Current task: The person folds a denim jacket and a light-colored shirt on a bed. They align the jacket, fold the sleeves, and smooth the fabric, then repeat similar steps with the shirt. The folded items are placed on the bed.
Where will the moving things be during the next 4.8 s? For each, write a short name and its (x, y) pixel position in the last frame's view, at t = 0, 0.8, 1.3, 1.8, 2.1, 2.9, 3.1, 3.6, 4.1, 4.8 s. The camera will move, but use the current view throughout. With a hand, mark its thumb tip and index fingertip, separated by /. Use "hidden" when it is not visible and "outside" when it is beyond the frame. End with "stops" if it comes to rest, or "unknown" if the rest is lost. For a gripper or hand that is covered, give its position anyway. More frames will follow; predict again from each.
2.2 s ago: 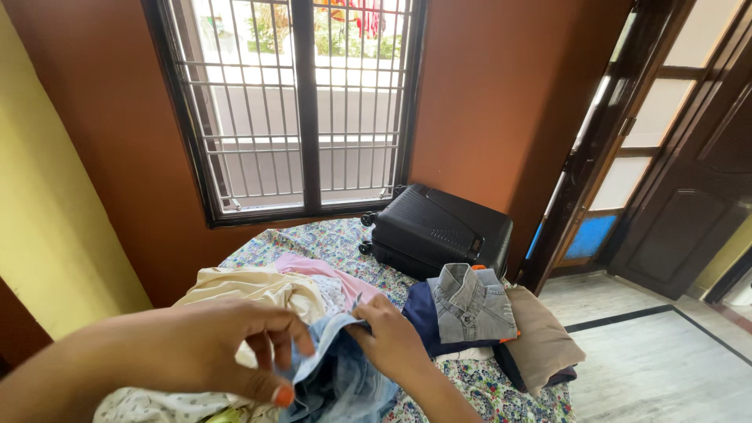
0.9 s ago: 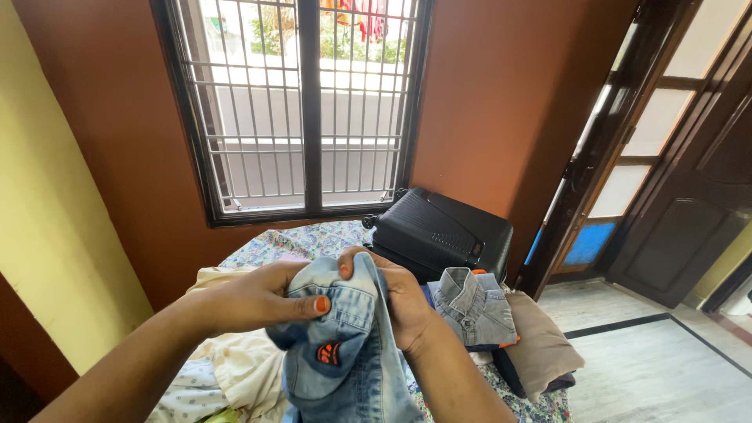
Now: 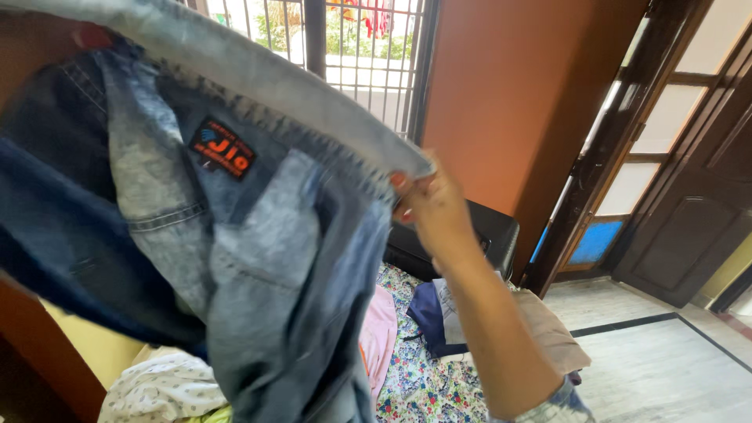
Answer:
blue denim jacket: (217, 217) (290, 306) (295, 321) (294, 325) (319, 319) (304, 349) (310, 351) (316, 351) (324, 348) (324, 351)
left hand: (132, 60)/(104, 53) (206, 192)/(182, 193) (203, 281)/(211, 263) (188, 279)/(191, 255) (224, 231)/(240, 229) (317, 255)/(290, 251) (326, 301)/(322, 229) (316, 302)/(310, 273) (329, 287)/(318, 293) (328, 278)/(333, 291)
right hand: (391, 173)/(400, 163) (448, 191)/(446, 188) (439, 213)/(430, 209) (446, 212)/(438, 204) (417, 212)/(414, 197) (314, 296)/(318, 247) (320, 290)/(323, 244) (331, 283)/(333, 242) (350, 257)/(368, 234) (357, 263)/(378, 252)

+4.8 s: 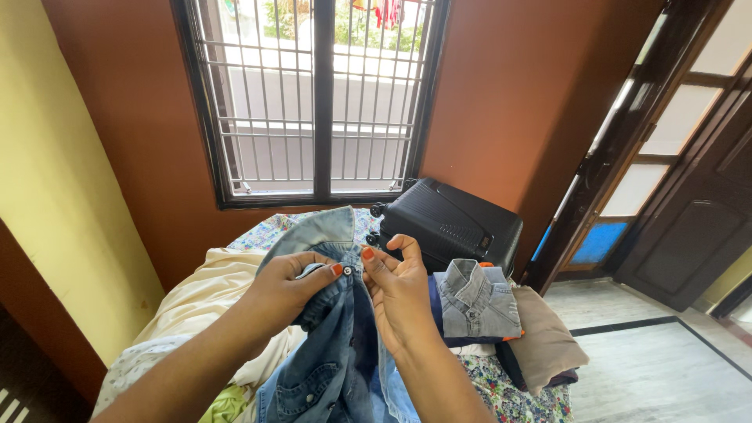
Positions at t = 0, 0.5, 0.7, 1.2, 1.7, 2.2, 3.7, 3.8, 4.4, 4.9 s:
blue denim jacket: (333, 341) (332, 341) (333, 342) (334, 343) (332, 344) (331, 348) (335, 360) (334, 359) (336, 349) (339, 351)
left hand: (339, 267)/(343, 281) (332, 265)/(348, 275) (332, 263)/(349, 275) (334, 264)/(347, 274) (331, 262)/(346, 273) (336, 258)/(349, 278) (350, 275)/(352, 259) (352, 276)/(349, 260) (346, 263)/(353, 247) (349, 270)/(355, 259)
right hand: (369, 253)/(390, 243) (368, 256)/(393, 248) (364, 258)/(391, 249) (362, 259)/(389, 251) (353, 269)/(382, 253) (345, 281)/(380, 250) (366, 276)/(371, 271) (367, 278)/(372, 272) (380, 266)/(376, 262) (372, 277)/(369, 263)

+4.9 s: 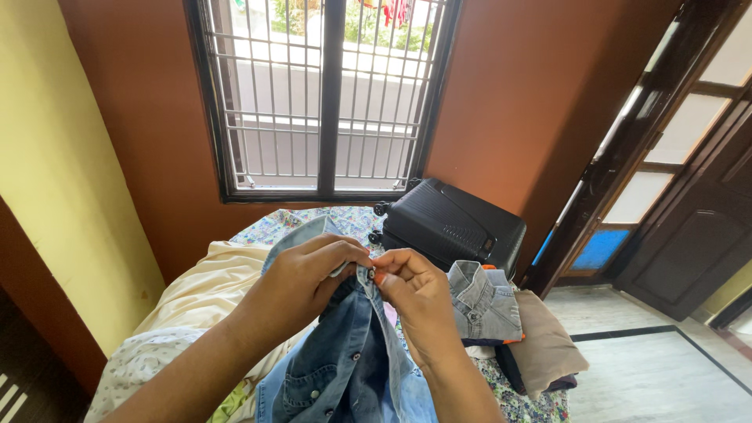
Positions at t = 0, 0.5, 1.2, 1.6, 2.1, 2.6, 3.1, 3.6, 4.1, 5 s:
blue denim jacket: (343, 350) (344, 358) (367, 323) (338, 352) (326, 343) (344, 354) (349, 363) (348, 367) (347, 370) (347, 374)
left hand: (356, 269)/(362, 258) (359, 276)/(366, 269) (377, 330)/(359, 325) (349, 285)/(362, 283) (304, 232)/(310, 238) (342, 280)/(344, 290) (351, 282)/(346, 304) (351, 288)/(349, 304) (348, 285)/(346, 305) (354, 299)/(363, 276)
right hand: (378, 276)/(374, 262) (374, 286)/(372, 275) (412, 248)/(415, 244) (367, 279)/(346, 266) (355, 300)/(357, 296) (378, 271)/(372, 275) (370, 280)/(365, 284) (364, 286)/(358, 285) (355, 296)/(355, 285) (368, 295)/(371, 285)

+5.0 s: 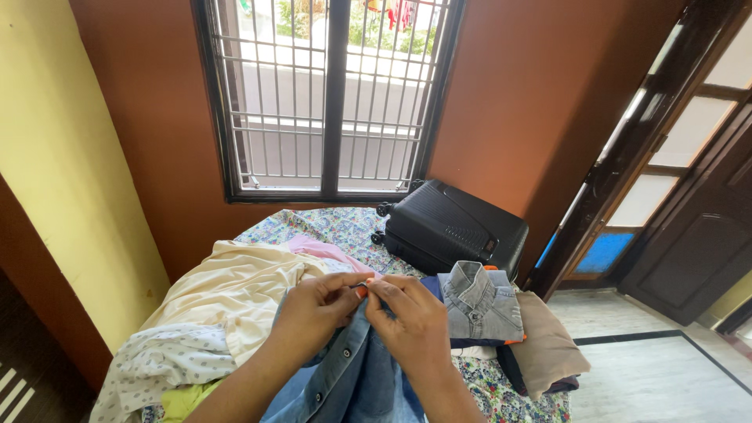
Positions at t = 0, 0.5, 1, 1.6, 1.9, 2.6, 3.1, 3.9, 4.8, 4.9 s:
blue denim jacket: (349, 371) (349, 369) (347, 363) (353, 359) (358, 359) (347, 362) (342, 357) (356, 379) (355, 386) (355, 386)
left hand: (357, 297)/(365, 275) (364, 290)/(368, 286) (356, 279)/(355, 265) (361, 291)/(358, 266) (369, 327)/(362, 289) (342, 289)/(336, 261) (321, 267)/(313, 245) (356, 308)/(360, 296) (356, 320)/(365, 301) (356, 322)/(368, 308)
right hand: (370, 294)/(373, 283) (380, 286)/(383, 280) (373, 296)/(374, 289) (388, 272)/(385, 273) (399, 271)/(393, 268) (372, 318)/(371, 304) (390, 302)/(386, 307) (375, 308)/(370, 305) (358, 328)/(361, 317) (362, 329)/(365, 319)

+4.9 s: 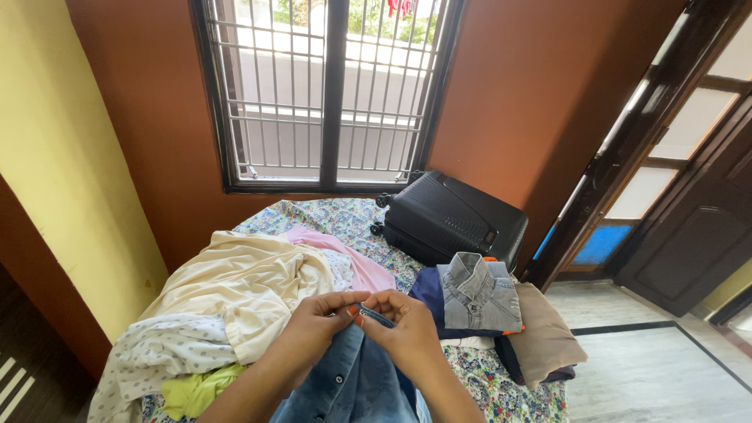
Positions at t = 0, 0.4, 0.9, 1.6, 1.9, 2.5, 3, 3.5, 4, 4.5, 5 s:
blue denim jacket: (353, 376) (347, 376) (347, 377) (348, 371) (346, 373) (345, 359) (339, 361) (339, 367) (341, 371) (353, 379) (355, 379)
left hand: (353, 313)/(366, 299) (357, 307)/(361, 297) (361, 304)/(364, 293) (368, 295)/(371, 287) (362, 294)/(366, 281) (337, 269)/(338, 254) (335, 269)/(336, 251) (339, 274)/(342, 257) (340, 284)/(342, 262) (365, 319)/(362, 295) (360, 321)/(358, 286)
right hand: (360, 320)/(363, 310) (367, 313)/(372, 305) (372, 303)/(380, 297) (380, 299)/(386, 293) (373, 314)/(377, 298) (394, 299)/(398, 294) (373, 320)/(374, 312) (352, 325)/(360, 323) (347, 331)/(354, 329) (380, 304)/(374, 308) (385, 315)/(377, 307)

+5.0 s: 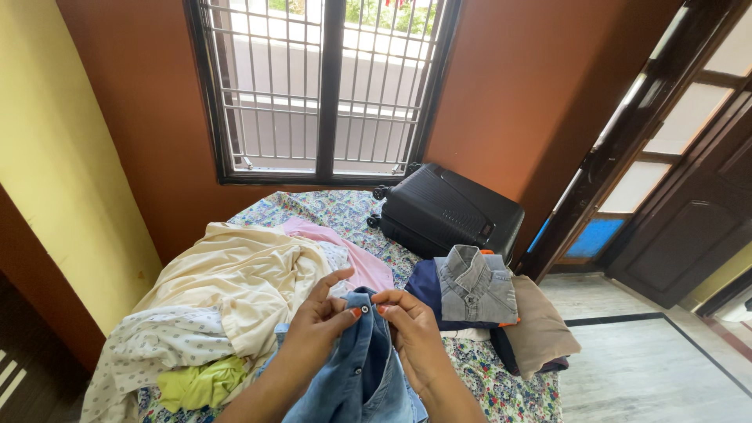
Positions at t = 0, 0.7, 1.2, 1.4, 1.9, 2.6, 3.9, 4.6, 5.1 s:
blue denim jacket: (353, 370) (358, 372) (355, 376) (356, 376) (356, 376) (354, 375) (347, 384) (349, 384) (347, 377)
left hand: (359, 313)/(357, 278) (362, 306)/(369, 305) (361, 310)/(365, 307) (361, 311)/(367, 307) (361, 307)/(370, 304) (360, 310)/(359, 293) (366, 319)/(374, 311) (371, 311)/(376, 310) (349, 295)/(354, 285)
right hand: (384, 307)/(376, 299) (382, 312)/(389, 292) (380, 316)/(385, 298) (383, 315)/(386, 297) (381, 317)/(385, 293) (379, 319)/(384, 294) (376, 322)/(383, 310) (384, 320)/(392, 316) (375, 335)/(382, 320)

